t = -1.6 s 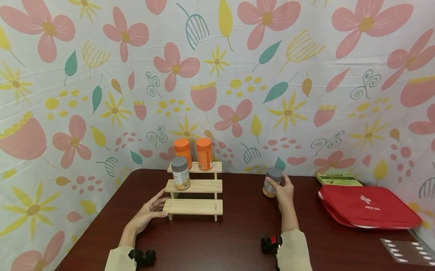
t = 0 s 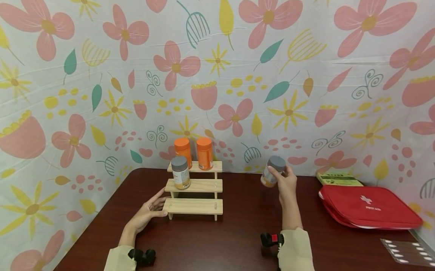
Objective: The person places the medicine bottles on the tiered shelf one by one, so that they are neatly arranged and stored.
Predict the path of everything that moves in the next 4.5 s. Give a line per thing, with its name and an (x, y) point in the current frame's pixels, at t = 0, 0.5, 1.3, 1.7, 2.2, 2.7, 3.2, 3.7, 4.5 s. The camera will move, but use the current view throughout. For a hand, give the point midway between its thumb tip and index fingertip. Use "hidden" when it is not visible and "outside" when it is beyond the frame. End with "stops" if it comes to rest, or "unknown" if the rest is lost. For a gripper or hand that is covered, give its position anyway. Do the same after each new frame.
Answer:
medicine bottle with gray cap: (273, 172) (269, 169) (253, 169) (246, 169) (234, 170) (219, 171) (209, 172) (206, 173) (205, 173)
right hand: (282, 163) (277, 160) (260, 159) (253, 159) (240, 161) (225, 161) (215, 163) (213, 162) (212, 164)

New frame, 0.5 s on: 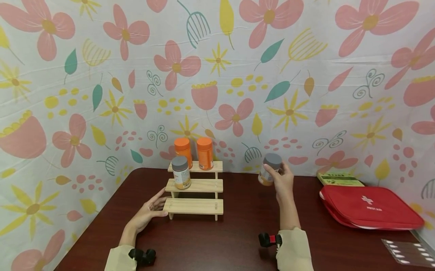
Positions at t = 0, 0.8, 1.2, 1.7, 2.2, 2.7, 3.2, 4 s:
medicine bottle with gray cap: (269, 169) (253, 169) (246, 169) (235, 170) (219, 171) (210, 172) (206, 173) (205, 173)
right hand: (277, 160) (260, 159) (253, 159) (241, 161) (225, 161) (216, 163) (213, 162) (212, 164)

